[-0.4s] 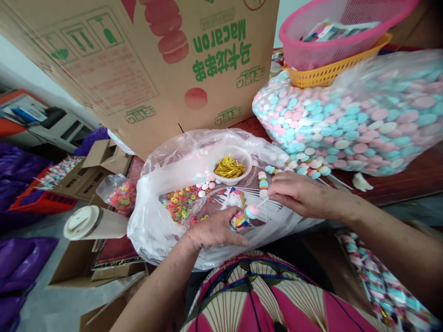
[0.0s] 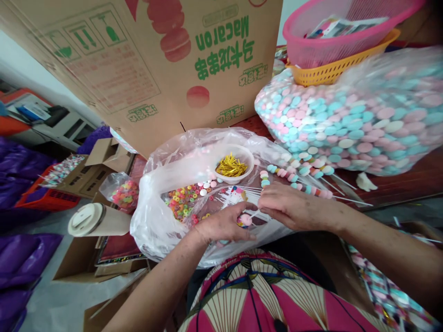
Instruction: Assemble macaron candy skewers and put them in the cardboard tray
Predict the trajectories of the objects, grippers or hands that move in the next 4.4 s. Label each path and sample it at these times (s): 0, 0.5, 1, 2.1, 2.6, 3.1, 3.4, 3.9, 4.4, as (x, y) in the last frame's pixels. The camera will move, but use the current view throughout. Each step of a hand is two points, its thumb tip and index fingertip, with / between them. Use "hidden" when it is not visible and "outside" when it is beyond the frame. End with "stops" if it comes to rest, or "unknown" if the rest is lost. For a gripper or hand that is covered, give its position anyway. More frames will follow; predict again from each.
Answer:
pastel candy skewer: (244, 220) (244, 221) (241, 227) (221, 234) (213, 231) (206, 229) (209, 229) (209, 226) (205, 227)
clear printed candy wrapper: (240, 222) (242, 222) (246, 221) (224, 228) (215, 226) (206, 225) (209, 226) (208, 223) (205, 224)
left hand: (255, 240)/(258, 213) (259, 238)/(256, 214) (242, 221)/(243, 226) (235, 221)/(233, 223) (230, 224)/(231, 228) (210, 214)/(214, 218) (211, 210)/(215, 219) (208, 206)/(213, 212) (206, 208)/(210, 211)
right hand: (261, 210)/(268, 219) (261, 211)/(265, 219) (264, 206)/(270, 214) (237, 197)/(239, 206) (239, 225)/(240, 231) (218, 167)/(219, 164) (227, 169)/(229, 167) (228, 168)/(231, 167) (226, 166)/(231, 166)

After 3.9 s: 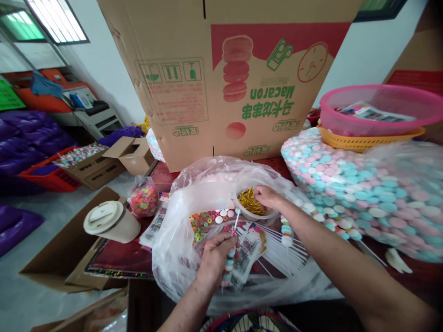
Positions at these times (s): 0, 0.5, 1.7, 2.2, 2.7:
pastel candy skewer: (230, 259) (225, 259) (235, 265) (238, 274) (242, 285)
clear printed candy wrapper: (230, 255) (225, 256) (235, 263) (238, 271) (242, 280)
gold twist tie: hidden hidden (235, 236) (237, 242) (240, 248)
left hand: (234, 237)/(235, 244) (229, 237)/(231, 242) (239, 243)/(240, 249) (241, 248)/(239, 260) (249, 256)/(247, 259)
right hand: (251, 199)/(253, 199) (249, 197)/(253, 198) (241, 245)/(230, 225) (245, 248)/(233, 216) (247, 258)/(246, 270)

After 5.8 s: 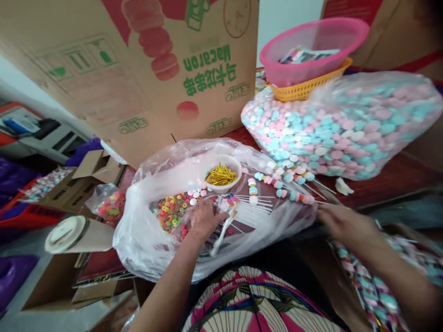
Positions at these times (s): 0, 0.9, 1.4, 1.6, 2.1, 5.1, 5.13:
pastel candy skewer with white end: (253, 191) (253, 191) (253, 191) (253, 191) (253, 191) (258, 218) (259, 214)
clear printed candy wrapper: (223, 221) (221, 221) (223, 217) (227, 217) (225, 213) (223, 221) (222, 221)
left hand: (224, 214)/(212, 207) (214, 208)/(216, 210) (216, 221)/(220, 224) (224, 222)/(224, 218) unknown

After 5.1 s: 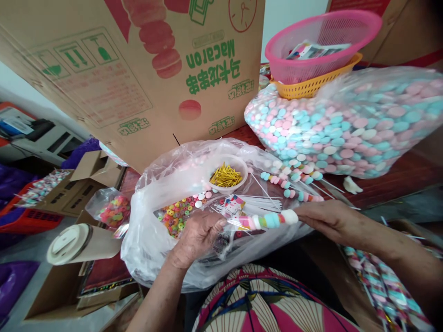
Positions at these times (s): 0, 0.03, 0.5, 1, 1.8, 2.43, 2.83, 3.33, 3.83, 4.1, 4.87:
pastel candy skewer with white end: (269, 220) (270, 217) (271, 223) (261, 226) (250, 231) (253, 227) (254, 232) (253, 234) (256, 233) (254, 232) (243, 233)
clear printed candy wrapper: (235, 226) (234, 226) (239, 225) (242, 230) (233, 235) (236, 235) (245, 247) (245, 241) (249, 240) (248, 246) (238, 236)
left hand: (225, 225)/(223, 233) (224, 225)/(223, 232) (227, 224)/(224, 232) (252, 249)/(243, 228) (232, 246)/(228, 243) (252, 254)/(234, 248) (267, 276)/(248, 261) (269, 260)/(254, 248) (271, 262)/(263, 234) (275, 273)/(271, 239) (242, 257)/(241, 237)
right hand: (302, 220)/(290, 223) (302, 220)/(290, 222) (306, 222)/(293, 226) (287, 223)/(286, 231) (280, 222)/(278, 229) (284, 209)/(278, 217) (274, 208)/(269, 210) (273, 219)/(270, 223) (278, 217)/(274, 220) (273, 212)/(269, 213) (273, 219)/(268, 226)

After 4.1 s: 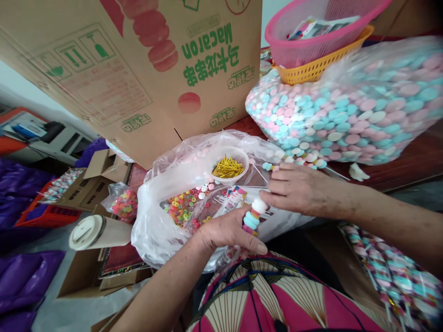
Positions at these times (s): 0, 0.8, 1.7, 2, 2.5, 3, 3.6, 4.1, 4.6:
pastel candy skewer with white end: (252, 219) (243, 220) (236, 217) (241, 210) (239, 214) (237, 219) (239, 221) (236, 224) (227, 215)
clear printed candy wrapper: (247, 231) (239, 223) (233, 219) (238, 212) (237, 216) (236, 220) (238, 221) (241, 220) (231, 209)
left hand: (271, 255)/(270, 225) (242, 242)/(242, 224) (247, 243)/(247, 219) (253, 220)/(245, 208) (257, 218)/(250, 206) (232, 244)/(233, 236) (242, 249)/(242, 233) (246, 217)/(249, 229) (231, 203)/(233, 213)
right hand: (271, 199)/(267, 200) (273, 207)/(269, 214) (278, 203)/(274, 212) (286, 202)/(284, 211) (263, 210)/(261, 215) (276, 197)/(284, 206) (279, 198)/(279, 206) (259, 207)/(263, 213) (239, 205)/(237, 193)

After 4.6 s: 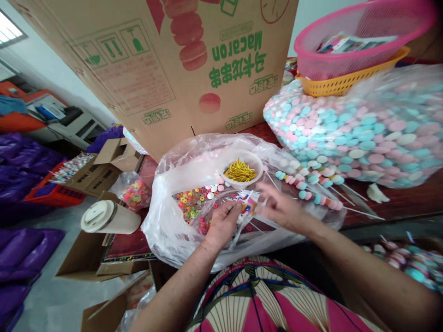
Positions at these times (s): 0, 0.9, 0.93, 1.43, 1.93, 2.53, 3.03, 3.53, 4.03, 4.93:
pastel candy skewer with white end: (239, 217) (228, 242) (226, 245) (219, 232) (212, 220) (215, 224) (218, 229) (213, 254) (218, 242) (217, 212)
clear printed candy wrapper: (243, 211) (228, 241) (227, 243) (219, 229) (213, 217) (216, 222) (218, 227) (214, 250) (218, 239) (218, 218)
gold twist tie: hidden hidden hidden hidden hidden (208, 205) (212, 209) (216, 212) (220, 214) (220, 242)
left hand: (244, 206)/(245, 216) (243, 224)/(243, 236) (244, 227)/(243, 239) (222, 219)/(227, 220) (215, 203)/(215, 207) (218, 202)/(217, 204) (217, 210)/(219, 204) (211, 233)/(227, 221) (221, 214)/(218, 214) (183, 198)/(210, 197)
right hand: (252, 209)/(250, 196) (246, 222)/(233, 221) (245, 224)/(236, 223) (231, 196)/(238, 200) unknown

